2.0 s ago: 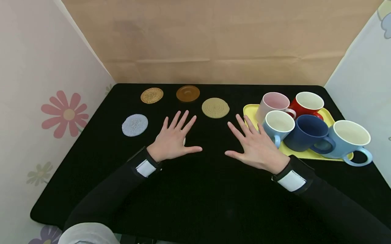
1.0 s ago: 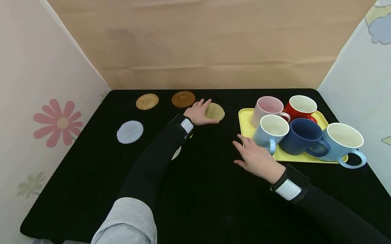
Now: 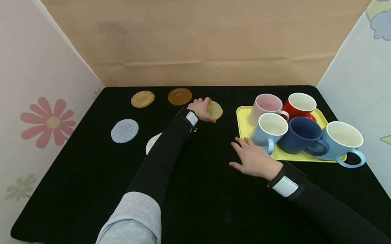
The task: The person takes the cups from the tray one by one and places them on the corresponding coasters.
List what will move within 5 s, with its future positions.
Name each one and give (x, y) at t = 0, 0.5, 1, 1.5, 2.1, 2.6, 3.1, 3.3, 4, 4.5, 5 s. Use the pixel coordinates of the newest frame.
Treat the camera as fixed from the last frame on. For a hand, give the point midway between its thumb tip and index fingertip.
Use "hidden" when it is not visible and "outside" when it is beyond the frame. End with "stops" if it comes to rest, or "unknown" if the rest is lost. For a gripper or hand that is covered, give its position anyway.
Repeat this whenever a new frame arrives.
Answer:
white speckled coaster: (161, 146) (161, 146) (161, 146) (161, 146) (161, 146) (162, 147) (164, 147) (167, 147) (183, 148) stops
left hand: (216, 110) (218, 110) (221, 110) (211, 113) (172, 127) (167, 148) (168, 149) (171, 150) (187, 151) (166, 147) unknown
right hand: (235, 155) (234, 155) (234, 155) (235, 155) (235, 155) (235, 154) (228, 152) (228, 152) (227, 152) (200, 144) (175, 147)

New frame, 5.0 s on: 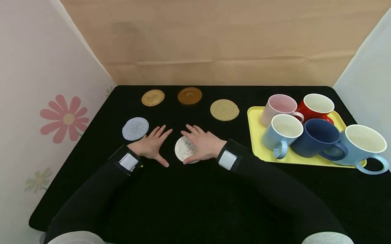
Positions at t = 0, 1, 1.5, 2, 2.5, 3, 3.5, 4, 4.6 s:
white speckled coaster: (191, 148) (190, 149) (195, 148) (207, 147) (217, 145) (224, 143) stops
right hand: (184, 147) (182, 152) (187, 151) (199, 149) (209, 147) (216, 146) (218, 145) (218, 147) (210, 168)

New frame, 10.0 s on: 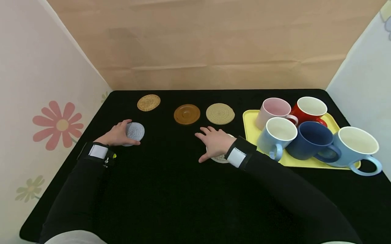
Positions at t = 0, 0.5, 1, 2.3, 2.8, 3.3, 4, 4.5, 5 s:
light blue knitted coaster: (131, 134) (134, 136) (145, 140) (165, 147) (165, 147) (165, 147) (169, 148) (176, 149) (183, 148)
left hand: (136, 131) (139, 134) (151, 141) (154, 145) (145, 146) stops
right hand: (200, 148) (199, 149) (199, 149) (197, 148) (164, 143) (159, 148) (164, 152) (171, 152) (178, 151)

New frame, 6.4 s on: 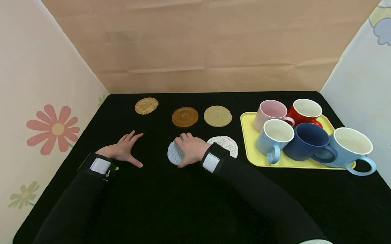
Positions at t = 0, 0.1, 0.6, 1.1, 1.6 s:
left hand: (142, 150) (142, 150) (142, 150) (146, 141) unknown
right hand: (178, 155) (178, 154) (201, 151) (213, 152) unknown

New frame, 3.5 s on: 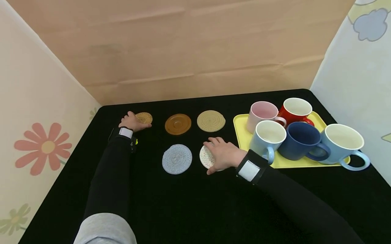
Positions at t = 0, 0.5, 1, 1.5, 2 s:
golden rattan coaster: (141, 121) (143, 124) (145, 127) (147, 128) hidden
left hand: (141, 120) (143, 125) (147, 127) (149, 128) unknown

